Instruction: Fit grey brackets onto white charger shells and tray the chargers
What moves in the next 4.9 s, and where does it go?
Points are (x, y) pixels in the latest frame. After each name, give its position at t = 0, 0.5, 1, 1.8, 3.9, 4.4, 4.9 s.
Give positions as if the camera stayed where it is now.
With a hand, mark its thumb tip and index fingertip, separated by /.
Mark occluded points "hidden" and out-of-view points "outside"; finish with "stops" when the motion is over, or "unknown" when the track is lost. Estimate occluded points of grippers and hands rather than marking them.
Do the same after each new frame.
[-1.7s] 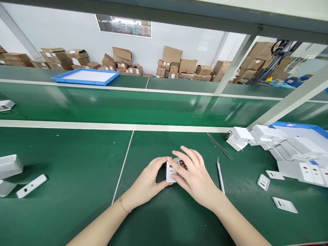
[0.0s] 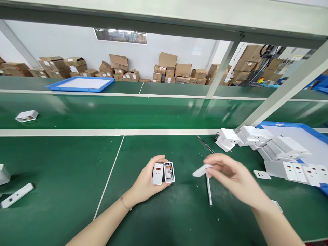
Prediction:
white charger with red port: (158, 174) (157, 173) (157, 173) (157, 175) outside outside outside
white charger shell: (169, 172) (168, 175) (166, 175) (168, 175) outside outside outside
light grey slotted bracket: (202, 170) (166, 172) (164, 172) (166, 178) hidden hidden hidden
row of white chargers: (299, 172) (299, 172) (299, 172) (299, 172) (299, 172) (299, 172) (292, 171)
right hand: (207, 167)/(203, 163) (169, 175)/(162, 165) (166, 191)/(160, 172) (166, 166)/(162, 168) outside outside outside/(304, 161)

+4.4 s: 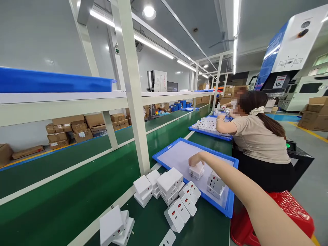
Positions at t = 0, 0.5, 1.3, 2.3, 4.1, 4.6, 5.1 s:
row of white chargers: (183, 206) (180, 210) (198, 152) (201, 150) (198, 155) stops
large stack of white chargers: (170, 186) (170, 186) (170, 186) hidden (199, 168) (203, 154) (206, 147)
small stack of white chargers: hidden hidden hidden (176, 166) (176, 166) (175, 173) (174, 179)
right hand: (188, 166)/(190, 166) (201, 217)/(179, 193) (198, 169)/(192, 144) (203, 160)/(196, 158) (211, 145)/(188, 150) unknown

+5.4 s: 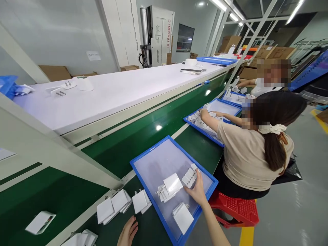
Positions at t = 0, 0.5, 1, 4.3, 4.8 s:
small stack of white chargers: (141, 202) (141, 202) (137, 205) (169, 161) (169, 161)
small stack of white chargers: (81, 240) (81, 240) (81, 240) (81, 240) outside
left hand: (129, 212)/(132, 211) (136, 199)/(139, 197) (137, 201)/(139, 202) outside outside/(75, 244)
right hand: (185, 184)/(195, 168) (141, 231)/(145, 218) (140, 209)/(142, 206) outside outside/(66, 244)

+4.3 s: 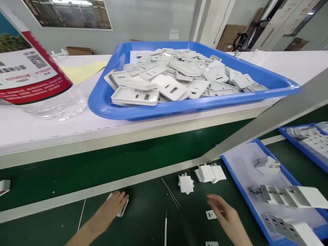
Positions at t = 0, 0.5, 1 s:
small stack of white chargers: (186, 183) (185, 185) (188, 196)
bunch of open white charger shells: (119, 206) (124, 222) (124, 222)
left hand: (115, 210)/(129, 196) (189, 180)/(189, 182) (203, 205)/(188, 185)
right hand: (212, 201)/(208, 198) (189, 182)/(184, 178) (195, 207)/(199, 180)

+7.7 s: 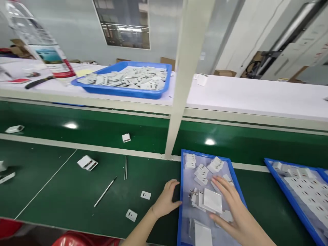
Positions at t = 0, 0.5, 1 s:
open white charger shell: (126, 138) (126, 138) (117, 144)
right hand: (211, 211)/(209, 181) (127, 148)/(130, 141) (117, 146)/(120, 138)

